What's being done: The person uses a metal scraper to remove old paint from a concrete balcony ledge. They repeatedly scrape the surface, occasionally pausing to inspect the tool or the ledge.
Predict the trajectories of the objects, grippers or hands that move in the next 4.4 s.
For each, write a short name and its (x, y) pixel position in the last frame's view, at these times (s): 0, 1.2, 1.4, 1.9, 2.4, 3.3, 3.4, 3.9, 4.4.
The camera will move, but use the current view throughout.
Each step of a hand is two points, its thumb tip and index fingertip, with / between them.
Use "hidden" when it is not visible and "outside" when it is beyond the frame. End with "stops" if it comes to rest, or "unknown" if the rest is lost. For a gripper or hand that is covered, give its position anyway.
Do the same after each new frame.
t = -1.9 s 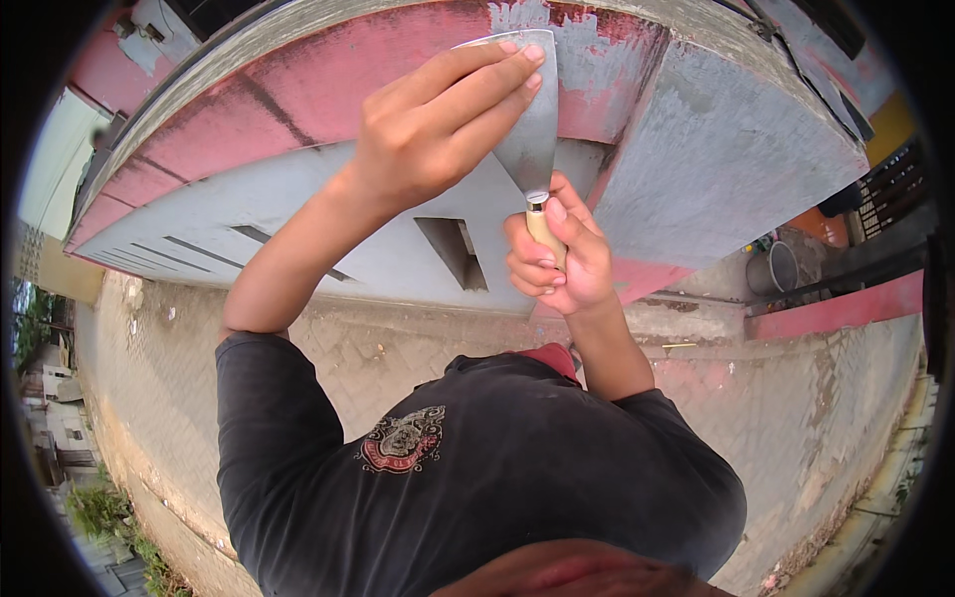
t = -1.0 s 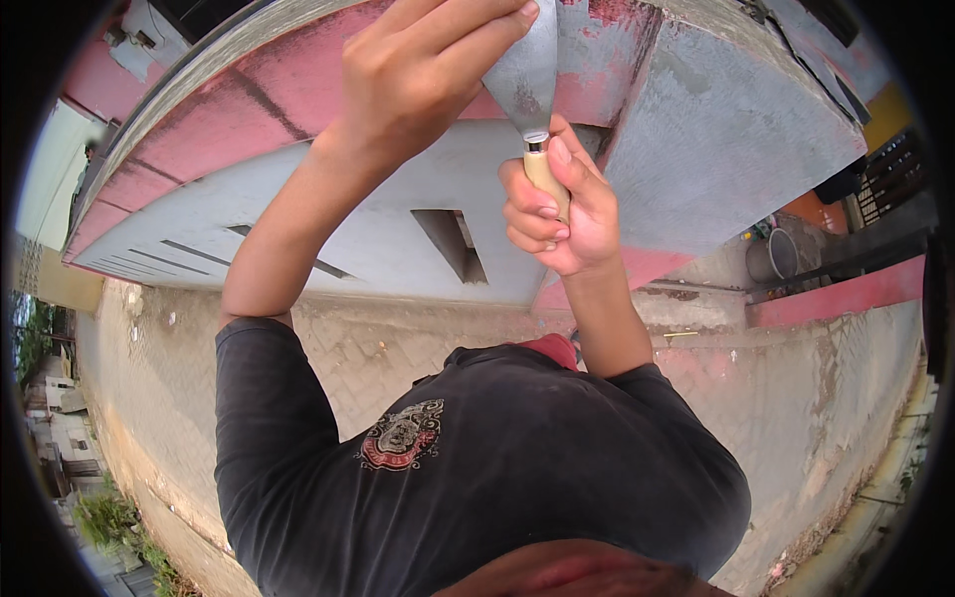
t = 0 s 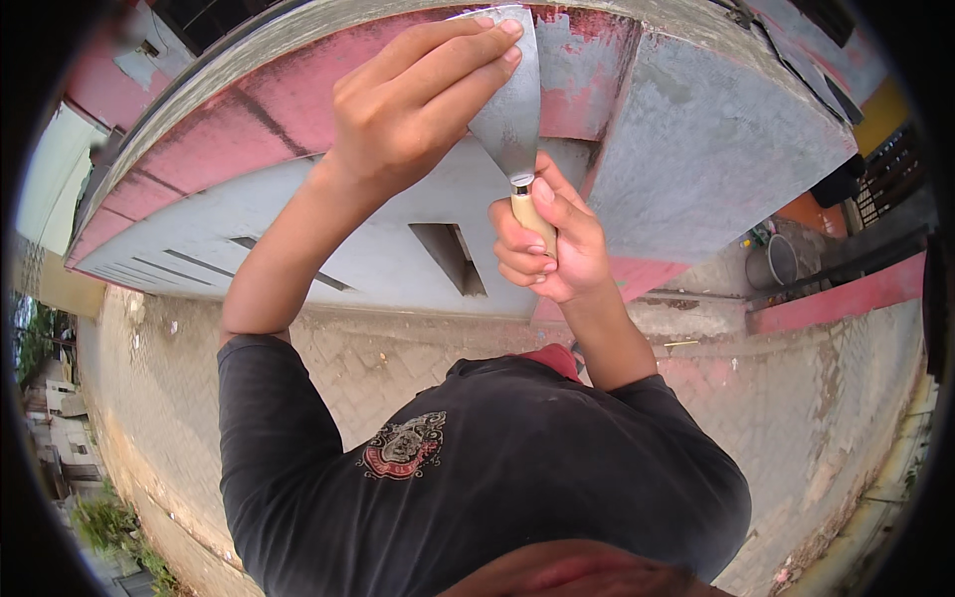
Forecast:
metal scraper with wooden handle: (516, 146) (520, 126) (525, 201) (529, 246) (540, 188) (510, 169) (507, 161) (509, 166) (516, 155)
left hand: (461, 83)/(503, 59) (469, 60)/(504, 34) (460, 184)/(479, 173) (514, 290)/(509, 261) (503, 137)/(533, 141) (497, 75)/(516, 86) (494, 66)/(512, 78) (501, 71)/(520, 86) (504, 65)/(524, 91)
right hand: (541, 185)/(518, 162) (550, 162)/(520, 141) (557, 232)/(533, 223) (534, 290)/(524, 268) (574, 221)/(549, 189) (534, 205)/(519, 189) (535, 199)/(520, 183) (533, 200)/(515, 186) (545, 189)/(517, 168)

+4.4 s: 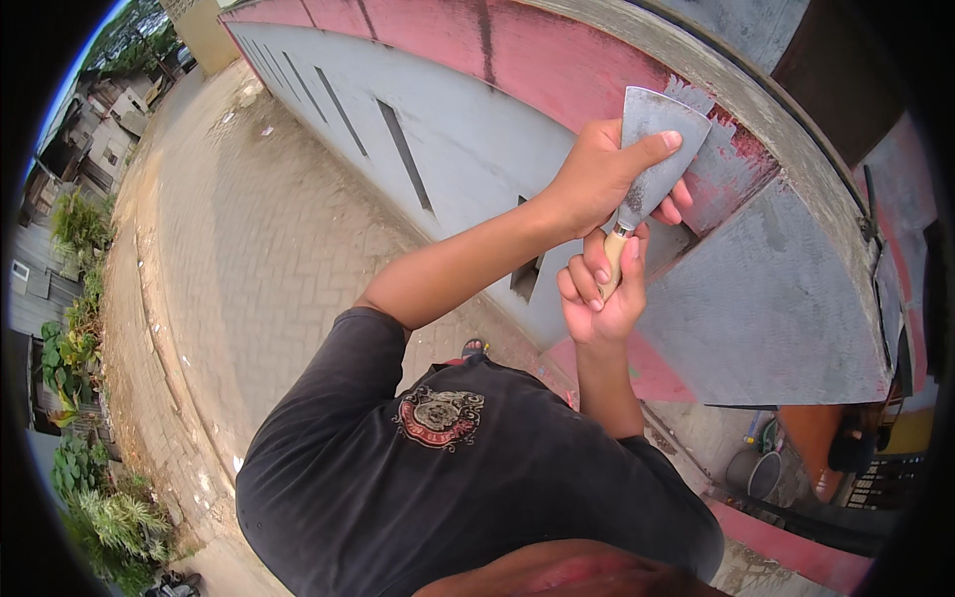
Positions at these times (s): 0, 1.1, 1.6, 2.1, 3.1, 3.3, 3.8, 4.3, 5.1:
metal scraper with wooden handle: (639, 200) (640, 202) (637, 190) (630, 191) (637, 190) (653, 174) (661, 165) (712, 457) (754, 499)
left hand: (676, 132)/(676, 162) (687, 126)/(676, 153) (683, 121)/(674, 143) (676, 126)/(673, 150) (688, 128)/(683, 146) (695, 119)/(692, 137) (699, 83)/(693, 103) (669, 390)/(678, 402) (773, 437)/(773, 445)
right hand: (639, 241)/(632, 211) (632, 240)/(633, 215) (626, 232)/(629, 207) (620, 237)/(616, 212) (630, 231)/(626, 208) (649, 223)/(646, 191) (658, 210)/(648, 189) (686, 484)/(697, 460) (734, 510)/(740, 494)

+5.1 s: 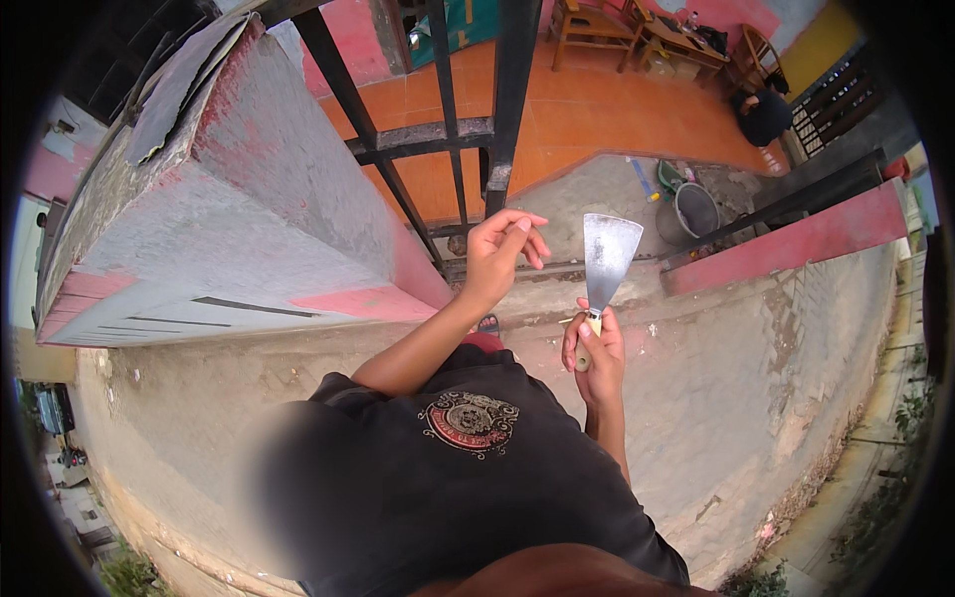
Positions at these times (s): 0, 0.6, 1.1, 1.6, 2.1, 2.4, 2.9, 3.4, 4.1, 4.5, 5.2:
metal scraper with wooden handle: (601, 287) (687, 195) (677, 103) (612, 127) (581, 55) (491, 110) (470, 75) (431, 30) (357, 105) (316, 150) (281, 169)
left hand: (524, 221)/(542, 224) (500, 130)/(483, 119) (477, 95)/(440, 94) (468, 103)/(434, 107) (479, 121)/(444, 129) (476, 142)/(449, 131) (494, 183)/(462, 176) (514, 230)/(482, 219) (523, 200)/(500, 204) (530, 192)/(496, 188) (611, 193)/(563, 199)
right hand: (580, 322)/(578, 298) (676, 221)/(671, 206) (681, 130)/(671, 120) (629, 158)/(617, 151) (587, 79)/(575, 66) (519, 122)/(490, 118) (483, 76)/(449, 79) (450, 35)/(423, 37) (380, 101)/(346, 117) (343, 139)/(308, 165) (300, 145)/(270, 185)

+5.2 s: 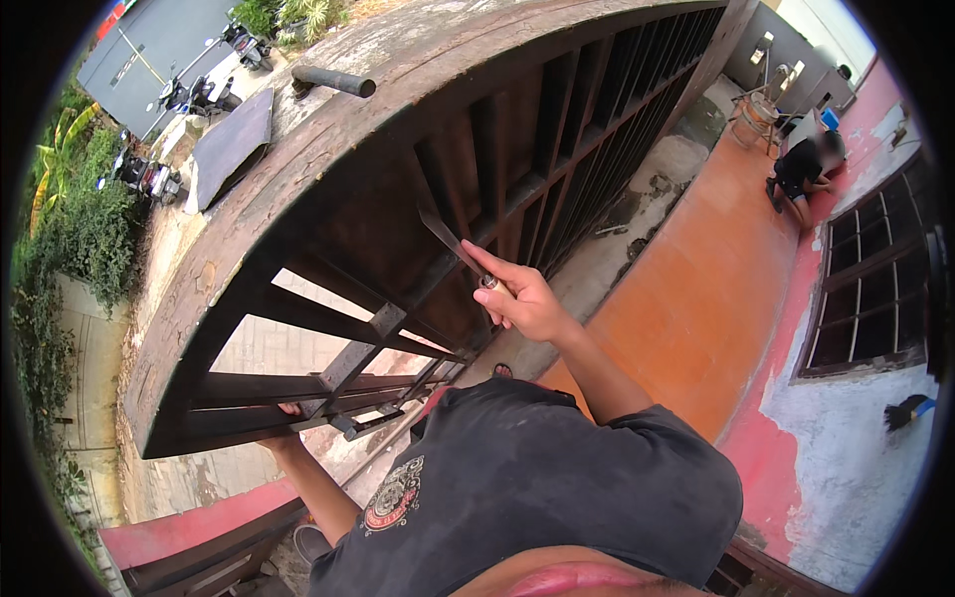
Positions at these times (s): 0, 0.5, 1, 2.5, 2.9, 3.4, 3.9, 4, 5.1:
metal scraper with wooden handle: (469, 261) (468, 255) (542, 244) (580, 130) (567, 125) (568, 135) (557, 126) (562, 139) (573, 122)
left hand: (234, 410)/(269, 400) (242, 443)/(248, 395) (242, 431)/(249, 388) (369, 341)/(328, 359) (533, 213)/(534, 199) (576, 167)/(546, 143) (578, 179)/(566, 165) (574, 186)/(570, 178) (580, 123)/(576, 129)
right hand: (477, 295)/(467, 242) (468, 293)/(469, 234) (543, 277)/(547, 224) (583, 145)/(573, 118) (579, 140)/(559, 115) (571, 147)/(566, 110) (568, 144)/(562, 109) (567, 150)/(560, 117) (585, 148)/(576, 110)

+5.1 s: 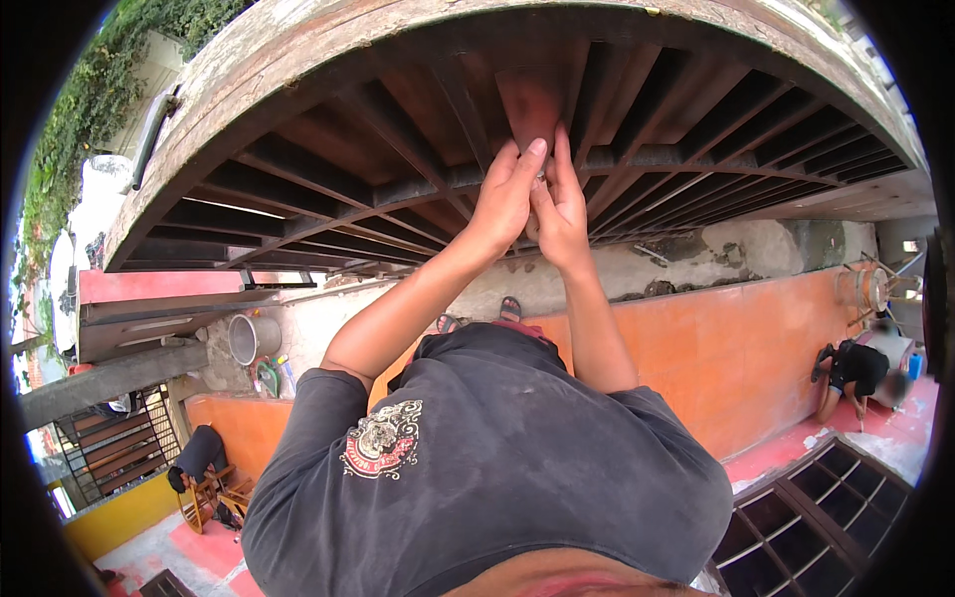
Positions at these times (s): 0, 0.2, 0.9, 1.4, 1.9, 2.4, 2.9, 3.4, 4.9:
metal scraper with wooden handle: (537, 137) (554, 150) (567, 135) (552, 131) (537, 128) (541, 107) (548, 117) (541, 188) (534, 414)
left hand: (530, 145)/(542, 147) (533, 116)/(549, 125) (533, 89)/(564, 112) (516, 91)/(546, 118) (501, 93)/(529, 117) (503, 67)/(525, 85) (540, 124)/(561, 138) (567, 280)/(561, 272) (476, 486)/(483, 485)
right hand: (531, 176)/(562, 124) (561, 183)/(553, 139) (570, 154)/(549, 157) (556, 161)/(532, 166) (539, 157)/(515, 150) (542, 142)/(519, 141) (561, 144)/(539, 153) (531, 233)/(517, 196) (506, 436)/(528, 416)

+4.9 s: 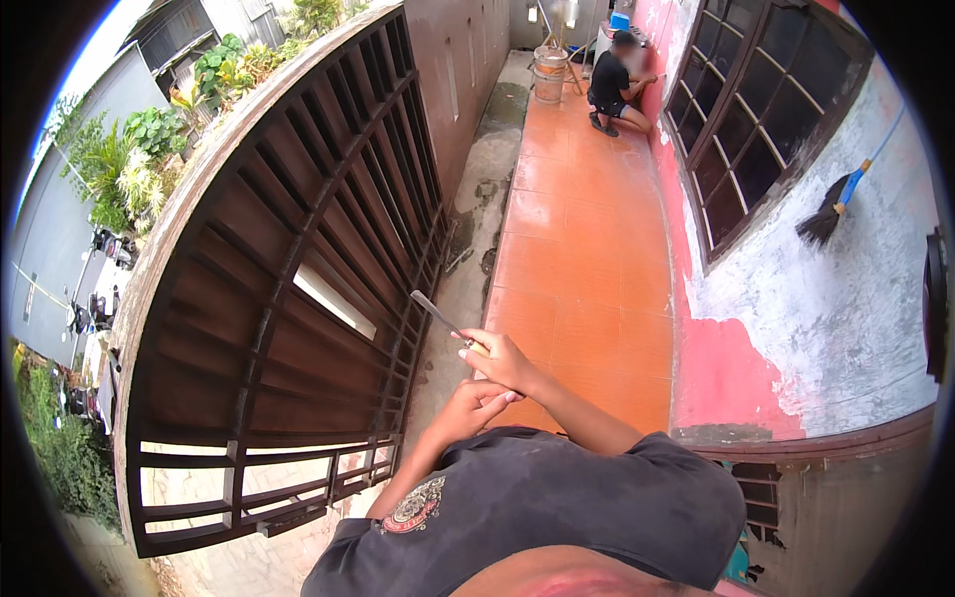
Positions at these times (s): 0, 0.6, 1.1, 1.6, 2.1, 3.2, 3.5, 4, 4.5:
metal scraper with wooden handle: (451, 324) (498, 394) (537, 468) (508, 581) outside (246, 485) (229, 448) (211, 373) (215, 336)
left hand: (509, 397)/(517, 395) (524, 468)/(534, 464) (388, 486)/(396, 483) (299, 502)/(306, 503) (206, 547)/(188, 552) (204, 458)/(206, 450) (199, 433)/(200, 430) (197, 379)/(199, 379) (209, 311)/(214, 313)
right hand: (464, 353)/(459, 335) (505, 418)/(502, 398) (514, 488)/(523, 469) (481, 585)/(497, 571) outside (243, 500)/(252, 493) (226, 461)/(236, 453) (210, 389)/(218, 377) (210, 350)/(218, 339)

